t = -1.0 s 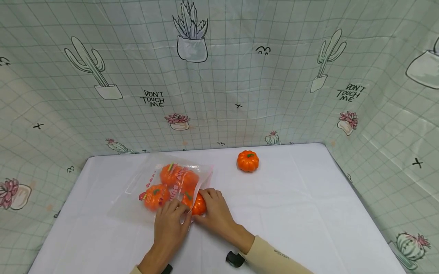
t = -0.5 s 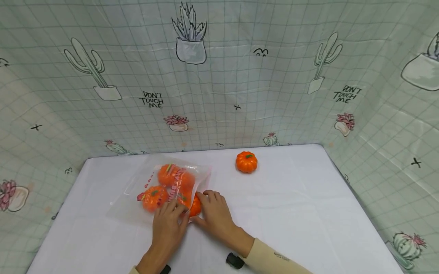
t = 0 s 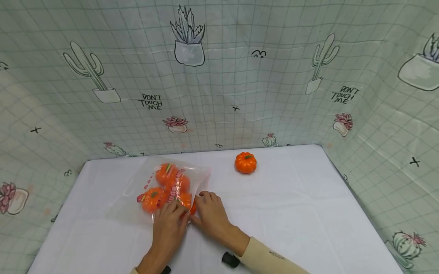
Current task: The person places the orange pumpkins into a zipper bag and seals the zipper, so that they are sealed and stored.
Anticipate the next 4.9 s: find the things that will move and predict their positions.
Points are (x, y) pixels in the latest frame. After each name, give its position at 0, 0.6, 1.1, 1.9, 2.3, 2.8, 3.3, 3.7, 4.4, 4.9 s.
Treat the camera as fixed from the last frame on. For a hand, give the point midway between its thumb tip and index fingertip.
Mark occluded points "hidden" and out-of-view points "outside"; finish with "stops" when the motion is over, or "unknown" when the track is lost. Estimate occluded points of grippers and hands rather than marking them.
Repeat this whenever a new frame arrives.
small orange pumpkin: (246, 163) (246, 163) (246, 163) (245, 163) (244, 163) (239, 170) (214, 193) (201, 192) (199, 190) (196, 188)
right hand: (195, 205) (195, 205) (225, 185) (251, 163) (247, 163) (242, 169) (218, 191) (205, 191) stops

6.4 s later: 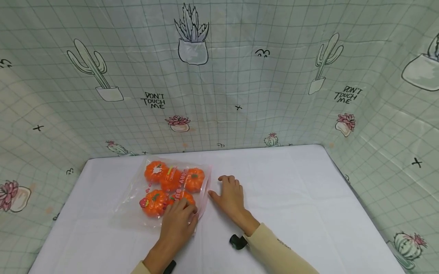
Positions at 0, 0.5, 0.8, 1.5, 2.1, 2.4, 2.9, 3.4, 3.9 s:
left hand: (201, 214) (204, 211) (207, 210) (209, 212) (208, 224) (207, 226) (206, 226) (206, 223) (205, 220)
right hand: (216, 185) (219, 185) (221, 188) (223, 193) (225, 197) (225, 198) (223, 203) (222, 209) (220, 211)

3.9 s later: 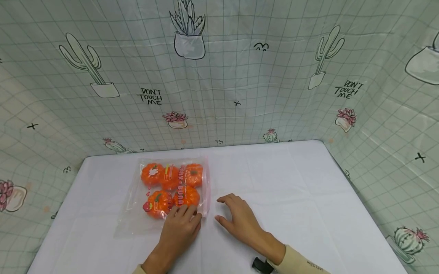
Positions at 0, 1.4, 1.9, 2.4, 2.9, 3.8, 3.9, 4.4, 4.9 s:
right hand: (219, 208) (206, 209) (206, 209) (205, 208) (204, 205) (204, 203) (204, 201) (205, 197) (207, 193)

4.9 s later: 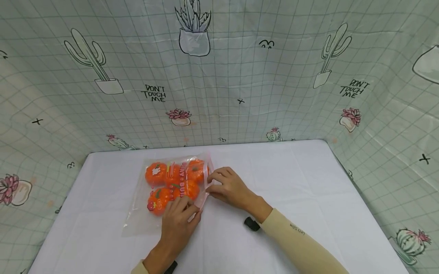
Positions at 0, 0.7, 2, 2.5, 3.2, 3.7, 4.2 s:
clear zipper bag with pink print: (170, 191) (173, 192) (177, 190) (179, 189) stops
right hand: (210, 191) (213, 190) (217, 177) (218, 171) (220, 161) (221, 156) (222, 153)

